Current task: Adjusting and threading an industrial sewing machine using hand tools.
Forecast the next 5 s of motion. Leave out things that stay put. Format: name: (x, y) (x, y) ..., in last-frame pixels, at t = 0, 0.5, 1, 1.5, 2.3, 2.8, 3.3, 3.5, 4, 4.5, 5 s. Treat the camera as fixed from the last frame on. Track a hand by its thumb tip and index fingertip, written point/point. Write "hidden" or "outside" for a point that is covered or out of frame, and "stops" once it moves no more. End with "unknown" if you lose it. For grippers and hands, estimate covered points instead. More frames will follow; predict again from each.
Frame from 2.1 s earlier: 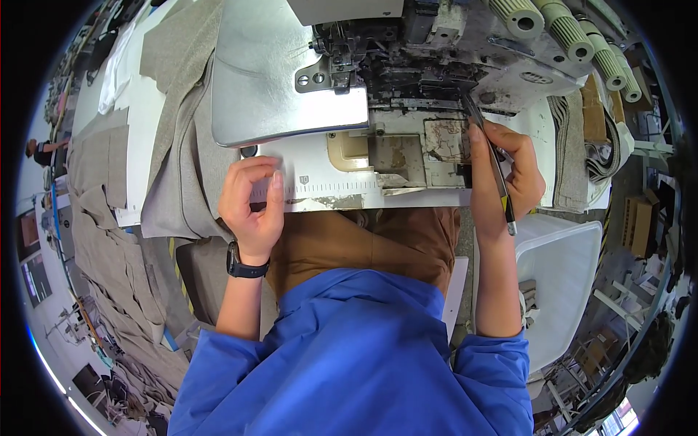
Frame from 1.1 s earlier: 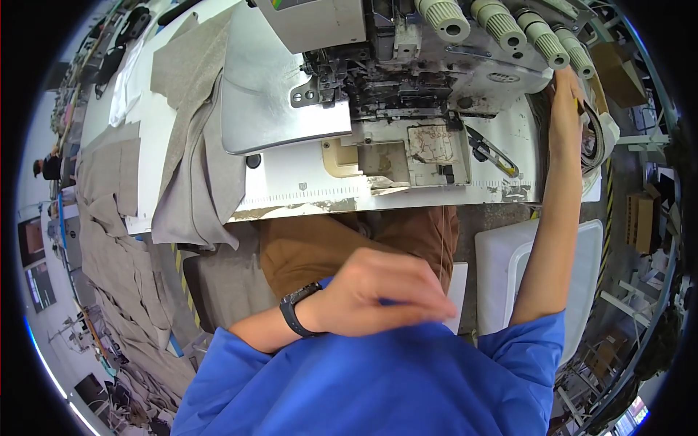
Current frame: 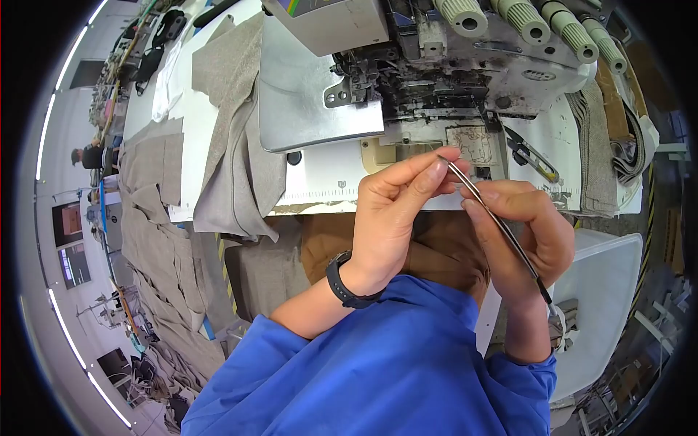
metal tweezers with yellow label: (497, 226) (494, 182) (497, 173) (500, 169) (498, 163) (499, 161) (494, 156) (496, 157) (498, 155) (493, 154) (487, 155)
left hand: (435, 168)/(451, 150) (347, 174)/(346, 165) (320, 173)/(316, 167) (323, 173)/(317, 168) (323, 174)/(317, 171) stops
right hand: (472, 203)/(485, 200) (478, 153)/(481, 147) (478, 149)/(480, 144) (476, 145)/(481, 141) (477, 142)/(480, 136) (476, 139)/(481, 135) (470, 138)/(475, 131) (471, 139)/(476, 132) (471, 136)/(474, 130) (467, 135)/(469, 128) (464, 140)/(467, 132)

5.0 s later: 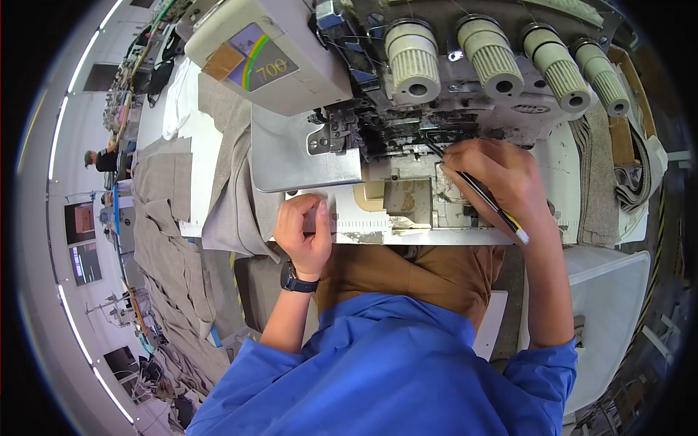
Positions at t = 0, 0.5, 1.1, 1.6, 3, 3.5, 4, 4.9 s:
metal tweezers with yellow label: (479, 190) (468, 193) (465, 191) (459, 190) (445, 183) (436, 183) (429, 187) (418, 194)
right hand: (456, 173)/(458, 166) (447, 180)/(440, 165) (446, 175)/(439, 160) (445, 178)/(438, 164) (403, 149)/(418, 151) (399, 154)/(411, 152) (400, 159)/(410, 158) (400, 174)/(398, 159)

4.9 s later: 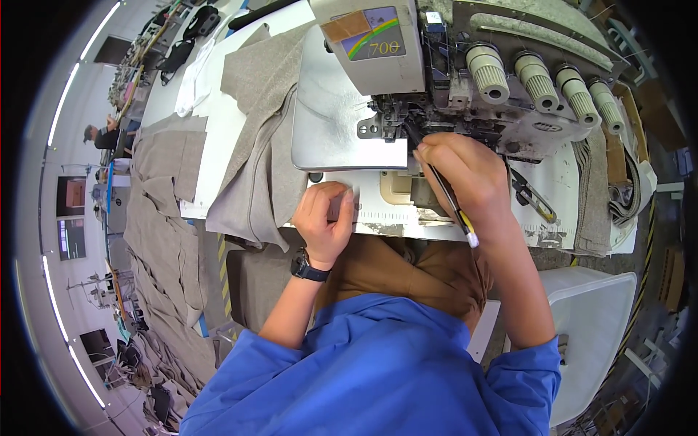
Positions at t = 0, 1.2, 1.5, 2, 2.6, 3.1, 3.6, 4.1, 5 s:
metal tweezers with yellow label: (445, 190) hidden hidden (474, 330) (449, 339) (451, 315) hidden hidden (294, 239)
left hand: (346, 193)/(341, 191) (427, 230)/(425, 225) (447, 238)/(442, 229) (424, 267)/(422, 257) (442, 362)/(442, 371) (449, 334)/(429, 338) (479, 339)/(477, 331) (460, 351)/(456, 347) (332, 240)/(348, 274)
right hand: (430, 172)/(432, 157) (615, 97)/(606, 89) (608, 94)/(602, 87) (474, 277)/(478, 262) (484, 342)/(487, 334) (467, 347)/(477, 334) (463, 359)/(465, 352) (456, 359)/(465, 351) (399, 316)/(462, 245)

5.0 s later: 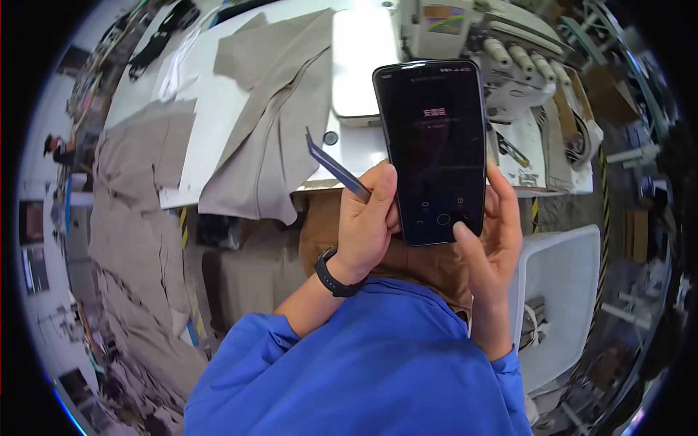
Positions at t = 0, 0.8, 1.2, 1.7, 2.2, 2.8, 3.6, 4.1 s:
metal tweezers with yellow label: (344, 174) (355, 180) (312, 175) (298, 161) (304, 166) stops
black smartphone: (432, 153) (446, 161) (574, 340) (551, 362) (542, 327) (551, 317) (549, 329) (549, 330)
left hand: (386, 168)/(397, 201) (393, 174)/(424, 182) (334, 164)/(379, 162) (310, 146)/(336, 152) (319, 151)/(341, 163) stops
right hand: (451, 227)/(488, 159) (508, 205)/(432, 189) (532, 392)/(592, 317) (517, 419)/(576, 394) (561, 365)/(588, 339) (570, 356)/(595, 322) (570, 367)/(592, 339) (571, 366)/(592, 341)

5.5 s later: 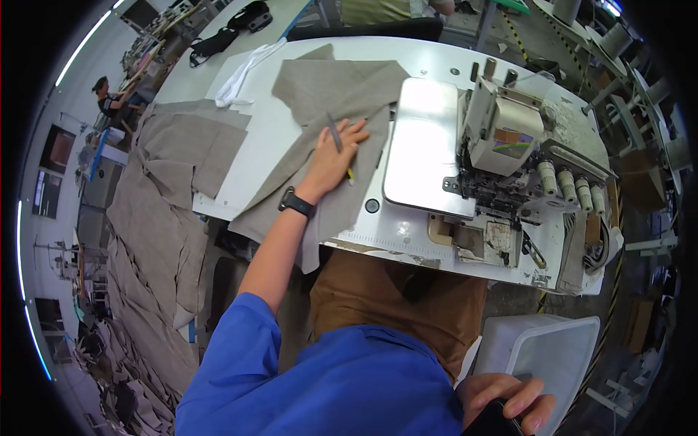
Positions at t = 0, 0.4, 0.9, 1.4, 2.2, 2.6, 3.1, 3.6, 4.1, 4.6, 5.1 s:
metal tweezers with yellow label: (338, 142) (287, 122) (384, 65) (443, 50) (446, 63) (449, 65) (449, 65) (450, 63) (450, 57) (436, 31) (435, 32)
black smartphone: (494, 421) (511, 425) (510, 431) (514, 431) (516, 422) (510, 423) (505, 434) outside outside (539, 348) (528, 350)
grey-beige fabric garment piece: (322, 150) (300, 139) stops
left hand: (352, 144)/(365, 135) (307, 114)/(324, 109) (422, 69)/(433, 89) (467, 43)/(477, 75) (462, 56)/(472, 92) (464, 58)/(472, 90) (463, 58)/(466, 92) (466, 60)/(473, 85) (467, 57)/(475, 78) (448, 41)/(461, 68) (450, 41)/(462, 67)
right hand: outside outside outside outside outside/(549, 434) outside/(545, 435) outside outside outside (501, 394)/(526, 335) (486, 377)/(510, 340)

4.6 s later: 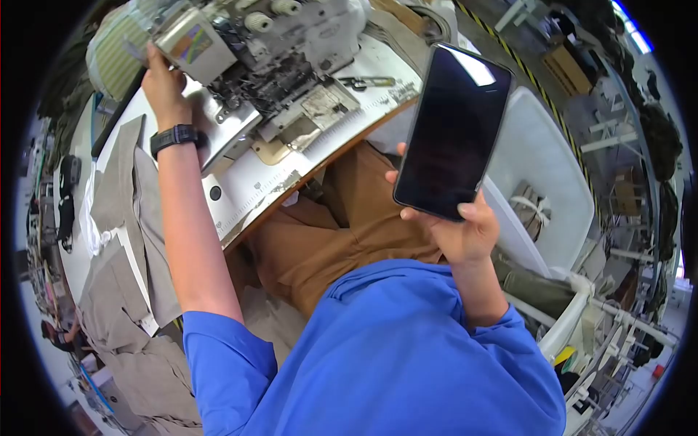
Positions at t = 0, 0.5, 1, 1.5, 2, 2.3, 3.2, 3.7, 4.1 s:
metal tweezers with yellow label: (137, 52) (136, 54) (138, 53) (136, 52) (139, 51) (130, 61) (101, 99) (280, 194) hidden
black smartphone: (453, 133) (447, 147) (453, 151) (467, 167) (499, 214) (475, 299) (444, 260) (446, 256) hidden
left hand: (147, 47)/(178, 48) (147, 46)/(176, 47) (150, 46)/(177, 44) (148, 47)/(175, 49) (150, 44)/(172, 41) (158, 44)/(174, 51) (125, 91)/(146, 81) (298, 206)/(314, 210) (286, 197)/(256, 189)
right hand: (468, 207)/(432, 140) (436, 210)/(424, 159) (483, 200)/(429, 157) (507, 174)/(438, 149) (512, 226)/(490, 215) (476, 299)/(472, 299) (447, 239)/(449, 251) (443, 233)/(450, 224) (382, 138)/(375, 120)

